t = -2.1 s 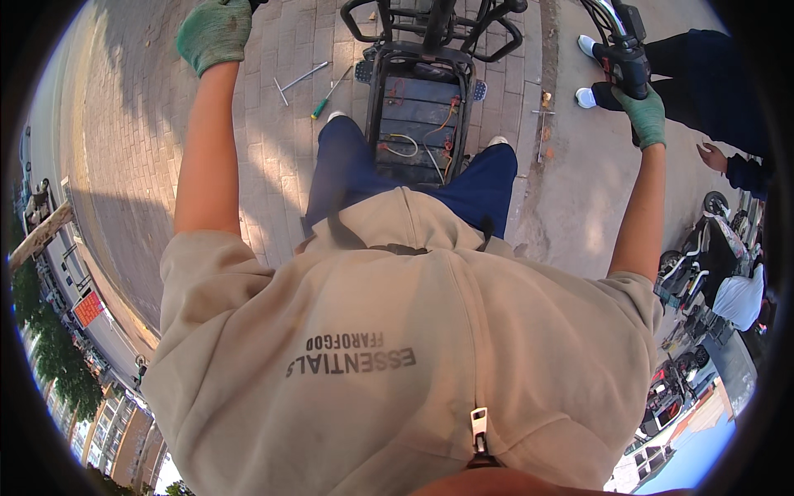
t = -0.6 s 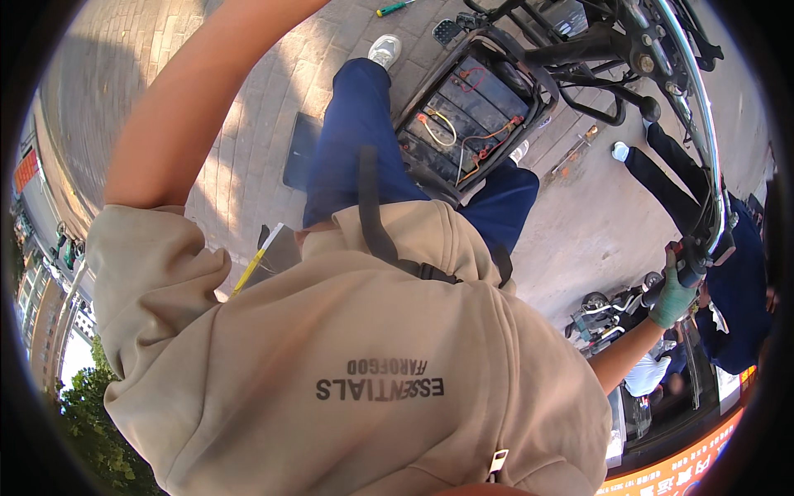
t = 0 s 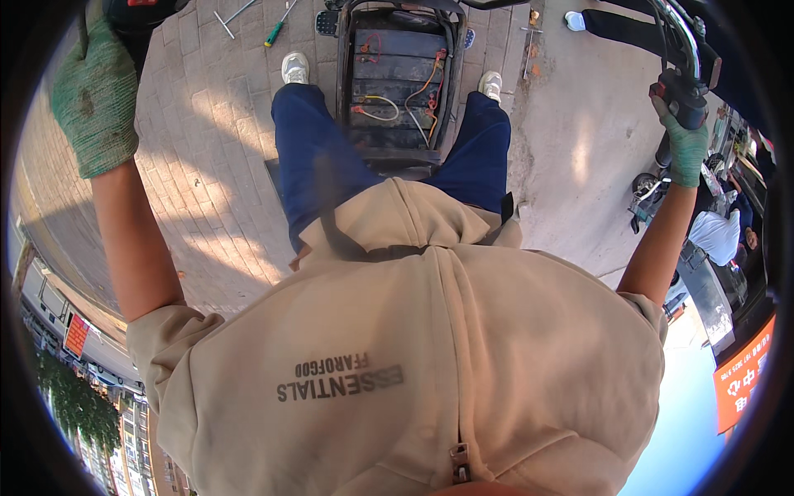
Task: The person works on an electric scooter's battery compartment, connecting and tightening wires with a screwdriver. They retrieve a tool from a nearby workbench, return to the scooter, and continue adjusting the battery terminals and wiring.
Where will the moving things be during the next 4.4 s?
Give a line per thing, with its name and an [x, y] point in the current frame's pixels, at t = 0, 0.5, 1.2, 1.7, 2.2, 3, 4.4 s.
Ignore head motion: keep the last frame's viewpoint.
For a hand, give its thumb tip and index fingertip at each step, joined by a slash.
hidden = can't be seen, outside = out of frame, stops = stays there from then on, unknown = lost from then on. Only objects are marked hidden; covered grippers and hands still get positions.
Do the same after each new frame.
red-handled screwdriver: [83, 37] [89, 30] [313, 1] [296, 7] [124, 71] [151, 57] [257, 237]
left hand: [119, 29]/[103, 12] [149, 2]/[115, 21] [318, 14]/outside [320, 5]/outside [123, 62]/[143, 56] outside/[188, 7] [305, 186]/[304, 185]
right hand: [653, 101]/[670, 90] [638, 95]/[652, 78] [644, 75]/[663, 85] [632, 79]/[666, 86] [638, 80]/[657, 80] [199, 123]/[222, 113] [247, 252]/[252, 250]

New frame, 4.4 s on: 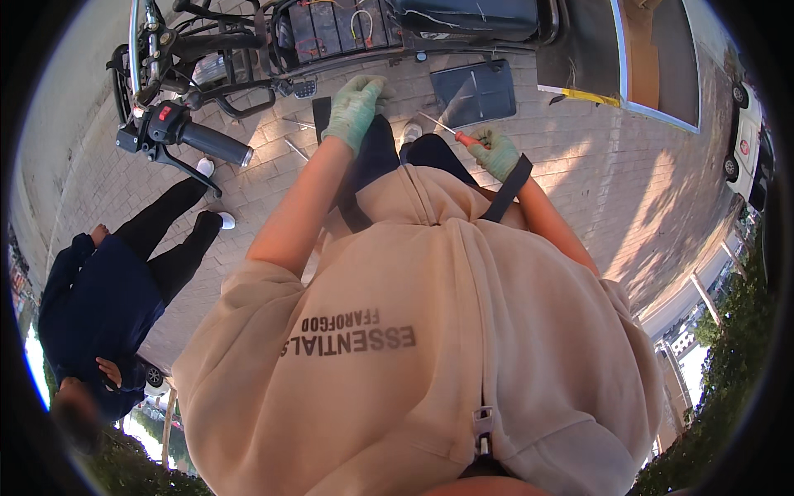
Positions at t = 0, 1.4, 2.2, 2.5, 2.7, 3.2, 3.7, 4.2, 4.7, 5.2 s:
red-handled screwdriver: [457, 134] [662, 166] [687, 23] hidden hidden hidden hidden outside hidden hidden
left hand: [379, 83]/[386, 85] [735, 162]/[729, 156] [668, 45]/[661, 47] [650, 1]/[646, 5] unknown
right hand: [467, 147]/[471, 143] [663, 172]/[662, 166] [697, 31]/[694, 26] unknown

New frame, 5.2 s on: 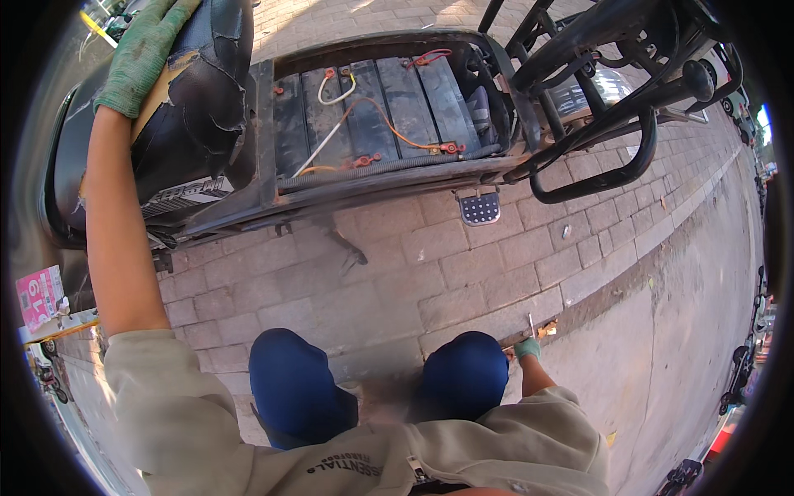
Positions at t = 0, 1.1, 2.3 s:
metal T-handle socket wrench: [530, 330] [523, 310] [403, 227]
left hand: [190, 33]/outside outside [155, 213]/[148, 168]
right hand: [516, 340]/[524, 340] [521, 316]/[520, 304] [421, 228]/[418, 222]

